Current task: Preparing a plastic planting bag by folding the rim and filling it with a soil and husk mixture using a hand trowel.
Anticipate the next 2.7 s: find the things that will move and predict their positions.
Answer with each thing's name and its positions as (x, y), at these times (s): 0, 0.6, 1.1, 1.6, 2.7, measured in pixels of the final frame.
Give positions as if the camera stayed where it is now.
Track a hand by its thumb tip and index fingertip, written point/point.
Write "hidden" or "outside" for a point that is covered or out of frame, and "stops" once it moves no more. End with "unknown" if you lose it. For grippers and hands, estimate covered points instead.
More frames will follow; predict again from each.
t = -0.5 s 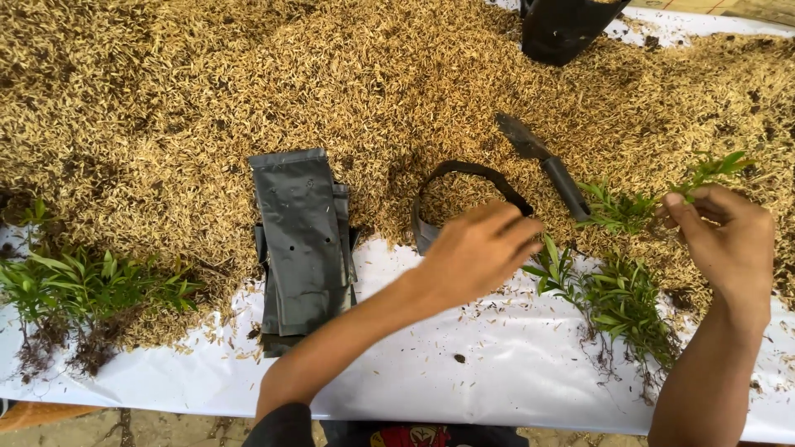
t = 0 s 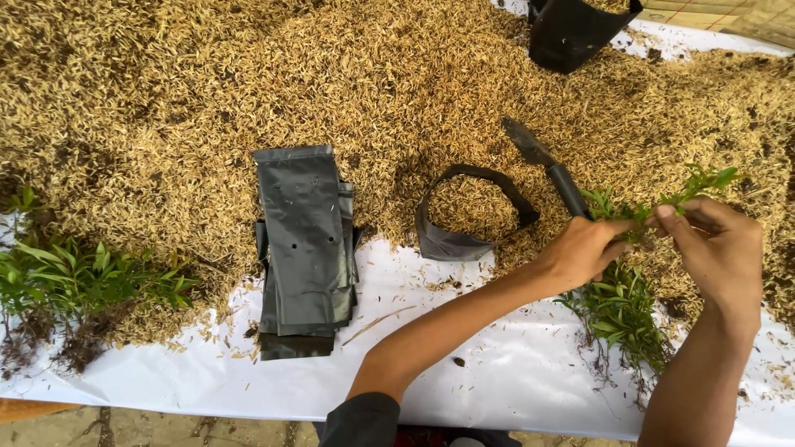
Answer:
green leafy seedling: (696, 187) (764, 143) (575, 151) (530, 139) (481, 188)
small green leafy seedling: (617, 215) (649, 222) stops
left hand: (625, 248)/(643, 228) (577, 256)/(645, 239) (535, 217)/(529, 180) (503, 192)/(507, 172) (461, 208)/(463, 196)
right hand: (658, 217)/(657, 212) (706, 167)/(704, 170) (542, 182)/(543, 176) (511, 181)/(518, 162) (495, 218)/(492, 209)

